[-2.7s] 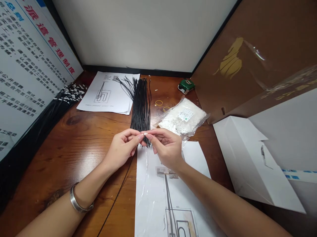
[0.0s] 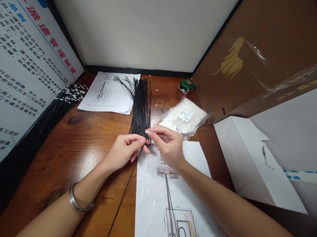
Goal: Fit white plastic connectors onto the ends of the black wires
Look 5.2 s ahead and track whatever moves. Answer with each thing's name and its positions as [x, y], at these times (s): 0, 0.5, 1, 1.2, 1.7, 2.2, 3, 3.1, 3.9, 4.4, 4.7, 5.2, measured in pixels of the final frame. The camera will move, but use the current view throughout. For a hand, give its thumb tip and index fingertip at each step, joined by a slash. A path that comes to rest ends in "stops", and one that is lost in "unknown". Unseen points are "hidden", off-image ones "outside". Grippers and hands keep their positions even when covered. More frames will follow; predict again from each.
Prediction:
left hand: [147, 140]/[149, 149] [146, 140]/[148, 147] [148, 139]/[145, 147] [147, 139]/[144, 146] [146, 138]/[144, 144] [146, 137]/[145, 137] [145, 136]/[143, 141] stops

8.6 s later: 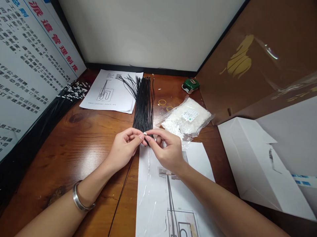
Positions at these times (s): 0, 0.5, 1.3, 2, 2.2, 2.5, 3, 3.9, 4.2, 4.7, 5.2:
thin black wire: [124, 186] [123, 186] [127, 187] [125, 187] [123, 187] [130, 181] [47, 153] [35, 160] stops
small white plastic connector: [145, 134] [146, 134] [146, 135] [147, 133] [147, 134] [161, 121] hidden hidden hidden hidden hidden
thin black wire: hidden hidden hidden hidden hidden hidden hidden hidden [134, 122] [141, 129] [143, 132]
small white plastic connector: hidden hidden hidden hidden hidden hidden hidden hidden [184, 130] [145, 135] [146, 136]
left hand: [147, 135]/[145, 139] [148, 135]/[146, 139] [147, 136]/[146, 141] [147, 136]/[148, 140] [148, 136]/[147, 141] [151, 145]/[152, 153] [77, 115]/[81, 114] [131, 131]/[130, 133] [131, 129]/[130, 132] [145, 138]/[146, 136] [148, 137]/[146, 140]
right hand: [148, 136]/[146, 136] [148, 136]/[147, 136] [147, 136]/[149, 138] [149, 134]/[150, 136] [148, 136]/[148, 138] [164, 119]/[163, 121] [193, 131]/[182, 127] [188, 129]/[182, 129] [194, 133]/[188, 135] [148, 137]/[147, 141] [152, 138]/[147, 140]

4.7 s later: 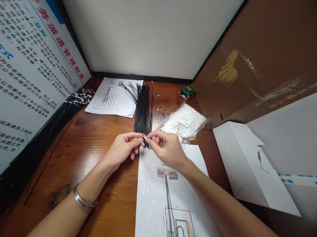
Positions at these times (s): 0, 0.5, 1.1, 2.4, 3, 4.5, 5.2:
thin black wire: [142, 132] [143, 134] [142, 137] [141, 138] [143, 140] [139, 150] [148, 156]
small white plastic connector: [145, 137] [146, 138] [144, 137] [147, 132] [147, 134] [143, 146] [145, 143]
left hand: [145, 140]/[146, 138] [148, 139]/[146, 142] [146, 139]/[144, 138] [147, 139]/[140, 138] [146, 140]/[146, 141] [144, 140]/[141, 146] [144, 137]/[138, 152]
right hand: [148, 139]/[147, 142] [151, 140]/[147, 142] [149, 139]/[142, 139] [150, 134]/[149, 135] [149, 136]/[149, 137] [145, 148]/[142, 145] [148, 143]/[142, 144]

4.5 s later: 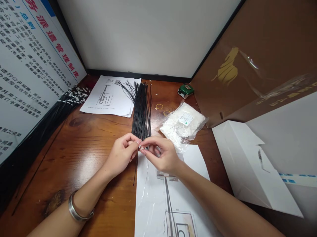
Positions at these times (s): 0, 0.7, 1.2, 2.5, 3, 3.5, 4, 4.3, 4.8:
thin black wire: [137, 151] [146, 158] [136, 161] [131, 178] [148, 184] [138, 186] [120, 186] [121, 186] [126, 186]
small white plastic connector: [141, 147] [144, 144] [140, 150] [143, 138] [140, 149] [142, 143] [141, 138] [144, 135] [147, 133]
left hand: [142, 141]/[139, 147] [143, 138]/[136, 154] [143, 139]/[138, 147] [143, 142]/[138, 150] [139, 136]/[136, 148] [136, 134]/[134, 142] [140, 136]/[138, 143] [143, 136]/[141, 140] [143, 142]/[141, 141]
right hand: [144, 150]/[140, 146] [146, 144]/[140, 145] [143, 151]/[138, 154] [146, 142]/[142, 136] [145, 149]/[139, 151] [144, 144]/[143, 144] [146, 141]/[139, 141] [148, 138]/[141, 135] [150, 135]/[144, 132]

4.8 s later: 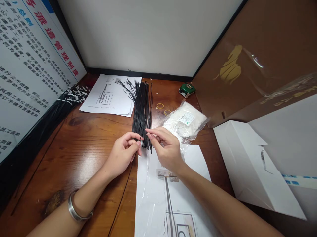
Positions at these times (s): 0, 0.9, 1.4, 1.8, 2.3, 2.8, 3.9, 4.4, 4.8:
small white plastic connector: [147, 132] [147, 134] [146, 135] [146, 134] [145, 137] [143, 138] stops
left hand: [143, 142]/[142, 140] [144, 143]/[145, 143] [144, 142]/[143, 147] [145, 142]/[143, 149] [145, 142]/[147, 146] [143, 141]/[143, 150] stops
right hand: [150, 135]/[145, 132] [149, 137]/[147, 136] [148, 137]/[145, 137] [149, 136]/[147, 137] [147, 138]/[145, 139] [146, 140]/[144, 140] [146, 141]/[143, 142] stops

